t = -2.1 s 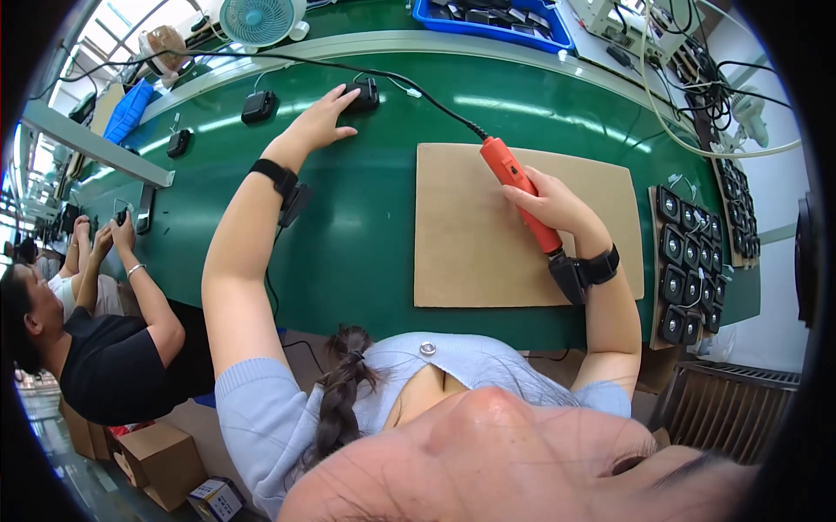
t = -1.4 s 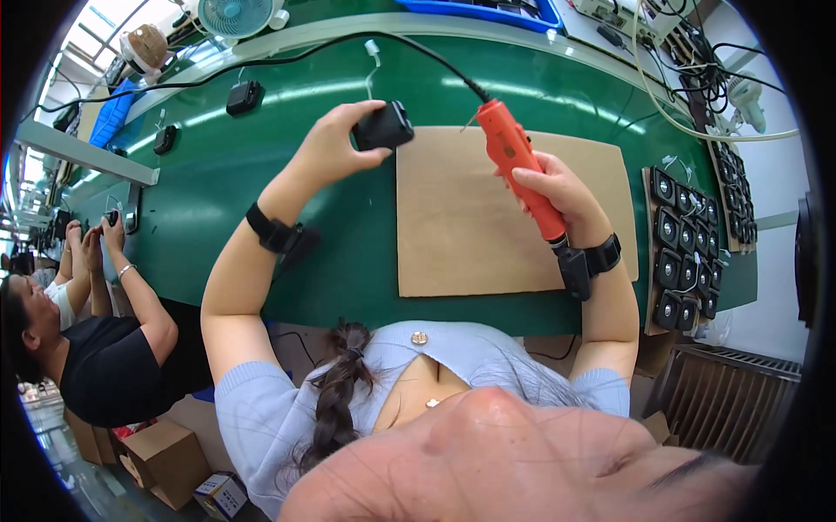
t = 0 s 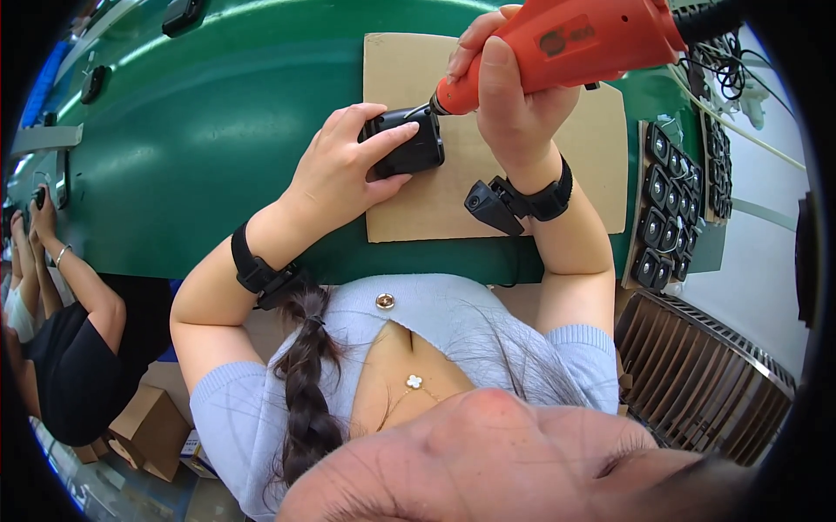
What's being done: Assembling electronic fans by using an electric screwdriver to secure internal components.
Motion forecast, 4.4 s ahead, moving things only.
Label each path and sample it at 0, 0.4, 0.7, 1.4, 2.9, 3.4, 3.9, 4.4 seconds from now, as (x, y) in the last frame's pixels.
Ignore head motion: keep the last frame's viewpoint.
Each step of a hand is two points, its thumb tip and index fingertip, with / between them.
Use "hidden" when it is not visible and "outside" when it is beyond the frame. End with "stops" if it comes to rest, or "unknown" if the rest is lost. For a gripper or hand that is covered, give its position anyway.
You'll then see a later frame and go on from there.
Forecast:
orange electric screwdriver: (562, 50) (559, 53) (611, 131) (584, 129) (588, 133) (511, 58) (482, 50) (567, 98)
small black speaker housing: (404, 142) (408, 142) (407, 141) hidden (415, 146) (413, 149) (413, 148) (421, 145)
right hand: (482, 47)/outside (483, 47)/(523, 9) (589, 131)/(583, 58) (540, 131)/(546, 67) (563, 122)/(570, 59) (496, 61)/outside (395, 46)/outside (572, 85)/(555, 7)

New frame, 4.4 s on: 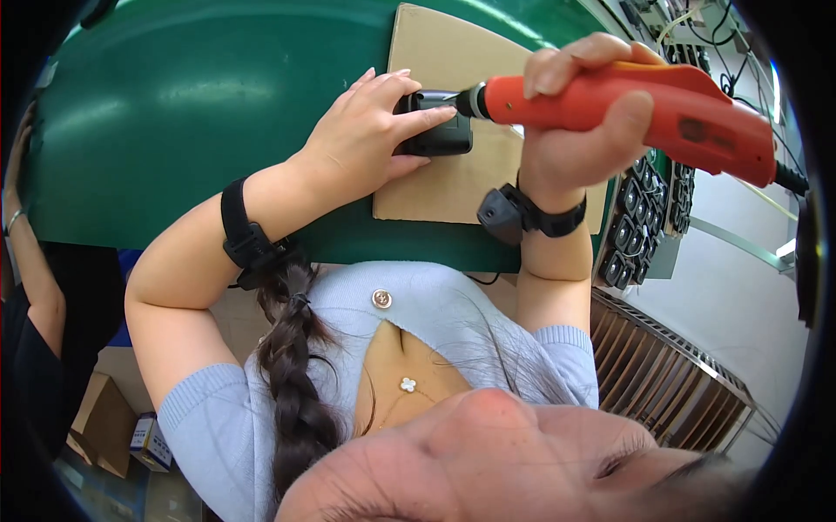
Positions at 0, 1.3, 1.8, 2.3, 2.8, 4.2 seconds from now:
orange electric screwdriver: (624, 111) (581, 130) (574, 120) (552, 116) (545, 79) (545, 98)
small black speaker housing: (432, 124) (432, 123) (436, 119) (435, 108) (411, 110) (606, 335)
left hand: (413, 152)/(449, 112) (413, 151)/(449, 111) (424, 146)/(456, 109) (426, 139)/(452, 103) (403, 138)/(436, 75) (566, 271)/(600, 274)
right hand: (639, 103)/(628, 36) (529, 135)/(542, 51) (503, 118)/(523, 54) (481, 105)/(507, 76) (536, 84)/(553, 67) (624, 351)/(620, 340)

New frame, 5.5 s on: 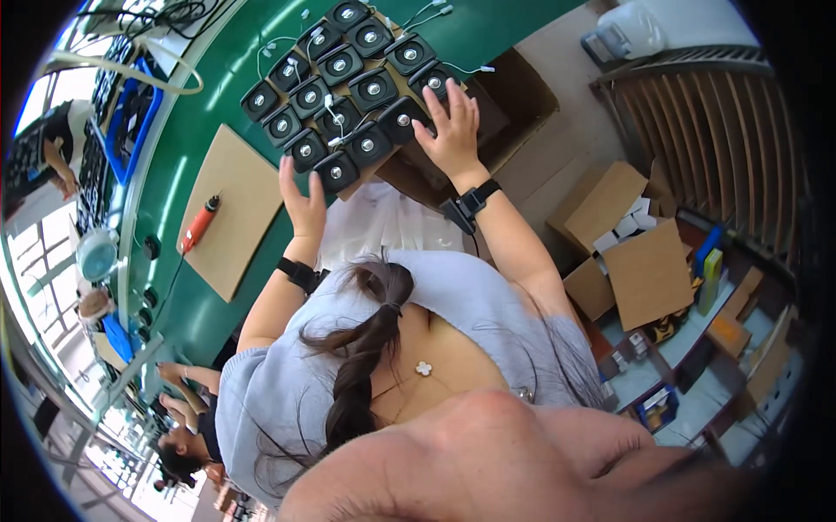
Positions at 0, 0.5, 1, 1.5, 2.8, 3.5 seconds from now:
small black speaker housing: hidden (443, 91) (434, 94) (444, 99) (434, 51) outside
cardboard tray of black speakers: (353, 102) (353, 102) (353, 102) (348, 105) (350, 95) (347, 46)
left hand: (321, 175)/(296, 154) (359, 126)/(375, 98) (350, 106)/(357, 76) (259, 83)/(260, 96) (247, 96)/(259, 113) (215, 56)/(235, 71)
right hand: (411, 124)/(416, 93) (406, 114)/(412, 78) (411, 107)/(431, 67) (433, 135)/(434, 129) (431, 92)/(435, 87) (446, 46)/(449, 40)

